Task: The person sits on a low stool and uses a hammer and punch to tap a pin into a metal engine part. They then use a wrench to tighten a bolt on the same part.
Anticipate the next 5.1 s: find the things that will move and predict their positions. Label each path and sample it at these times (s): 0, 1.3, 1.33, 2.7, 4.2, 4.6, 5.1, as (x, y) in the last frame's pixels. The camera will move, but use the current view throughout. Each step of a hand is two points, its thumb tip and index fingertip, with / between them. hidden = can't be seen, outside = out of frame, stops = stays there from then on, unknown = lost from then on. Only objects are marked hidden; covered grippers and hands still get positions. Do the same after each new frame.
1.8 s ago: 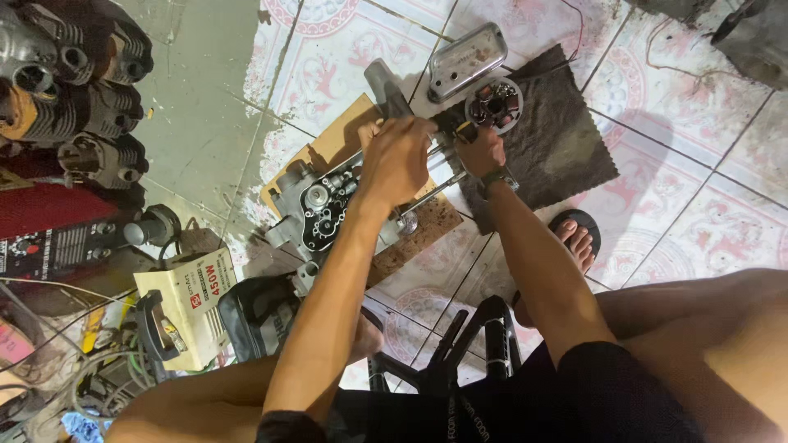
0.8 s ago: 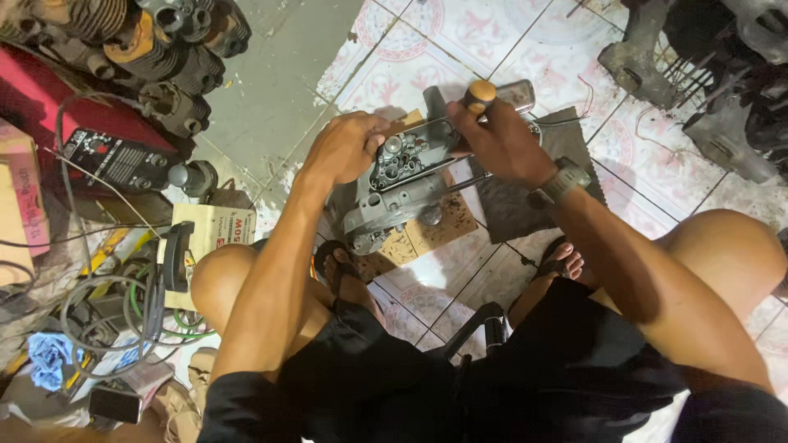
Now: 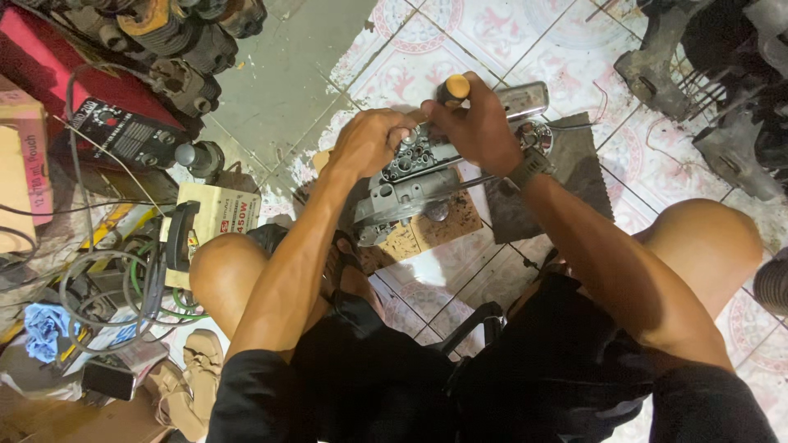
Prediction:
yellow and black screwdriver: (452, 94) (423, 98) (423, 98) hidden (415, 97) stops
left hand: (401, 131)/(414, 126) (402, 125)/(391, 139) (402, 126)/(392, 139) (409, 131)/(412, 137) stops
right hand: (429, 102)/(447, 99) (409, 103)/(428, 98) (408, 103)/(429, 98) (404, 69)/(404, 108) (417, 107)/(396, 77) (405, 103)/(406, 82) (403, 101)/(417, 83)

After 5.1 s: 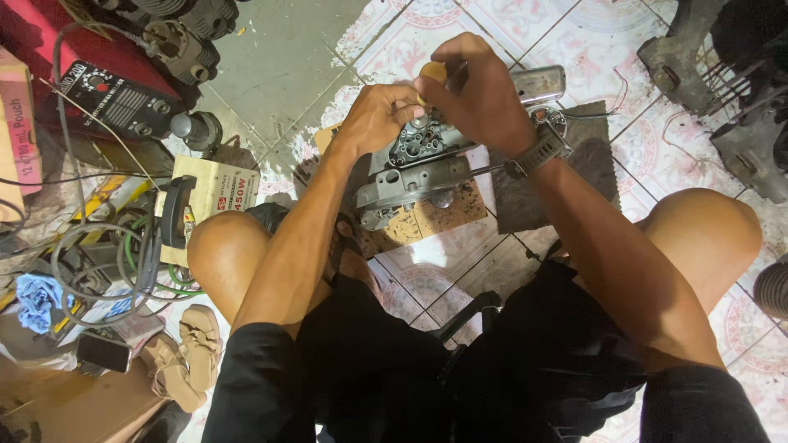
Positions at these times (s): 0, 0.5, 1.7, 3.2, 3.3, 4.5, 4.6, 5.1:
right hand: (421, 81)/(437, 61) (418, 83)/(431, 56) (420, 82)/(420, 59) (424, 85)/(420, 55) (430, 86)/(417, 55) (437, 88)/(416, 63) (434, 85)/(416, 64) (437, 85)/(413, 73)

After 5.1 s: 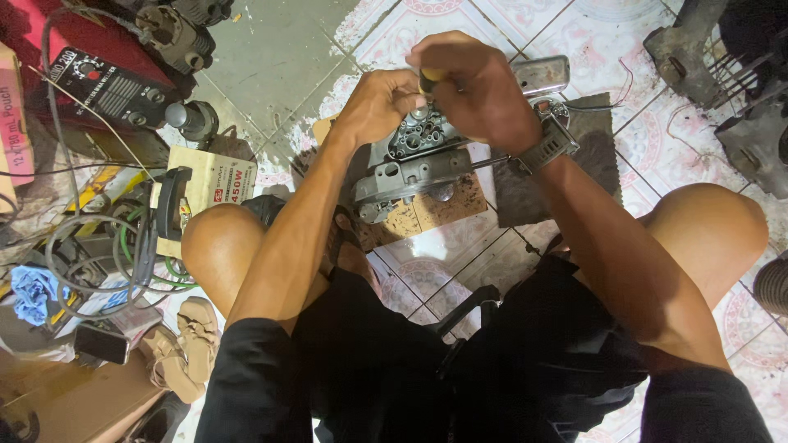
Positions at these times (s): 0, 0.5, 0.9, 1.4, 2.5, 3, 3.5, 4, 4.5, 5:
right hand: (438, 75)/(412, 61) (432, 71)/(415, 41) (423, 73)/(422, 43) (419, 73)/(421, 45) (429, 73)/(418, 39) (419, 77)/(421, 45) (421, 82)/(414, 45) (425, 80)/(422, 34) (415, 83)/(415, 45) (427, 74)/(417, 48)

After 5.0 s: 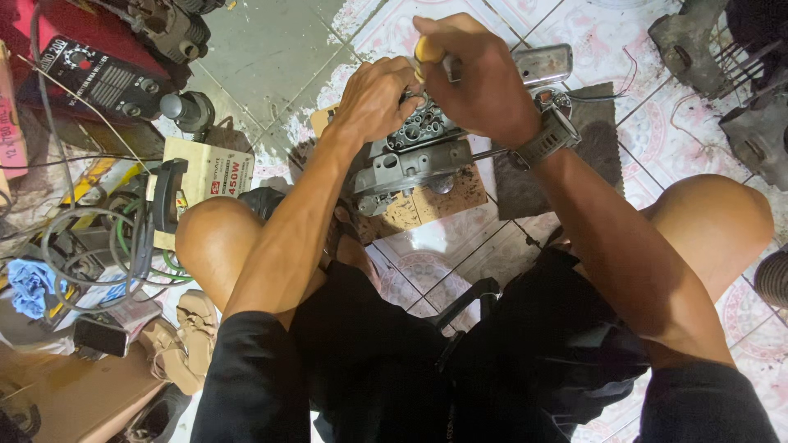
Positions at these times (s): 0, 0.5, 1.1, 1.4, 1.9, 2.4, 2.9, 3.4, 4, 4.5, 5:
yellow and black screwdriver: (427, 55) (433, 45) (504, 49) (521, 77) (580, 85) (544, 129) hidden hidden hidden (558, 56) (506, 50)
left hand: (417, 101)/(412, 92) (417, 92)/(404, 91) (449, 81)/(452, 78) (485, 77)/(489, 73) (566, 76)/(559, 78) (520, 108)/(523, 104) (514, 97)/(521, 84) (512, 98)/(520, 84) (446, 77)/(451, 62) (416, 115)/(415, 90) (416, 107)/(415, 87)
right hand: (426, 60)/(415, 33) (420, 64)/(418, 10) (492, 57)/(487, 31) (497, 83)/(494, 79) (569, 85)/(570, 77) (538, 132)/(539, 129) (507, 125)/(516, 127) (504, 134)/(513, 128) (552, 101)/(571, 85) (533, 63)/(540, 57) (484, 58)/(492, 45)

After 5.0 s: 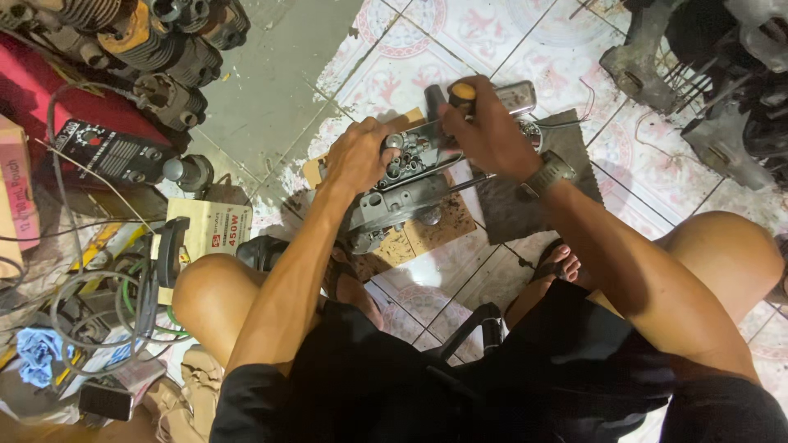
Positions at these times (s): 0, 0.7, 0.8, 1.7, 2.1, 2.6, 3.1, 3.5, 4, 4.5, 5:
yellow and black screwdriver: (461, 97) (441, 118) (440, 118) (419, 137) (402, 139) (401, 135) (384, 145) (391, 148) (452, 109) (543, 115) (572, 125)
small round metal disc: (394, 141) (411, 133) (411, 133) (370, 132) (357, 143) (363, 147) (374, 144) (380, 148) (421, 125) (492, 122) hidden
left hand: (393, 150)/(391, 133) (407, 134)/(418, 126) (407, 132)/(419, 133) (360, 128)/(372, 127) (350, 139)/(359, 138) (356, 142)/(365, 143) (360, 134)/(377, 137) (373, 147)/(384, 147) (423, 132)/(428, 112) (500, 131)/(501, 115) (513, 154)/(525, 142)
right hand: (442, 106)/(449, 95) (420, 133)/(427, 119) (422, 133)/(432, 122) (408, 148)/(405, 132) (396, 155)/(384, 134) (395, 152)/(387, 130) (380, 156)/(366, 132) (383, 158)/(373, 134) (427, 130)/(437, 128) (511, 131)/(522, 131) (554, 134)/(577, 144)

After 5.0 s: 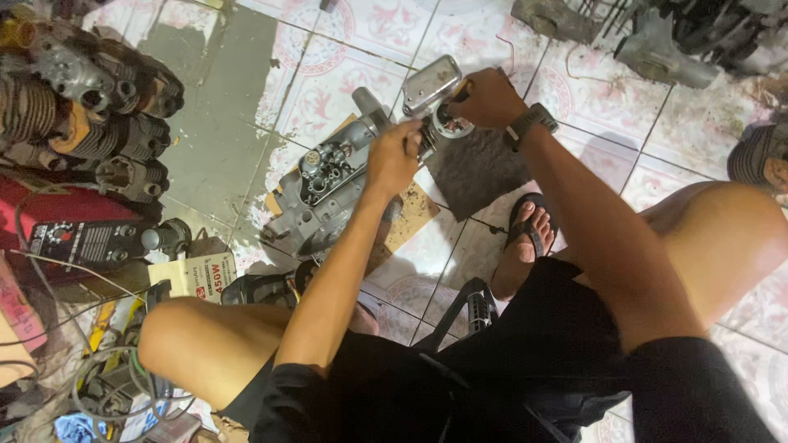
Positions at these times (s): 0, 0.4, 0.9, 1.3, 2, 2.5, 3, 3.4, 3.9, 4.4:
yellow and black screwdriver: (461, 92) (463, 146) (448, 147) (446, 89) (320, 143) (325, 153) (328, 162) stops
left hand: (413, 137)/(422, 122) (419, 168)/(416, 156) (417, 173)/(414, 159) (434, 170)/(428, 150) (276, 187)/(274, 174) (294, 183)/(288, 166) stops
right hand: (449, 105)/(471, 109) (453, 151)/(462, 153) (445, 150)/(456, 150) (431, 89)/(447, 88) (294, 153)/(318, 157) (310, 155)/(327, 149) (322, 159)/(322, 149) (315, 171)/(328, 156) (323, 168)/(332, 152) (316, 161)/(329, 150)

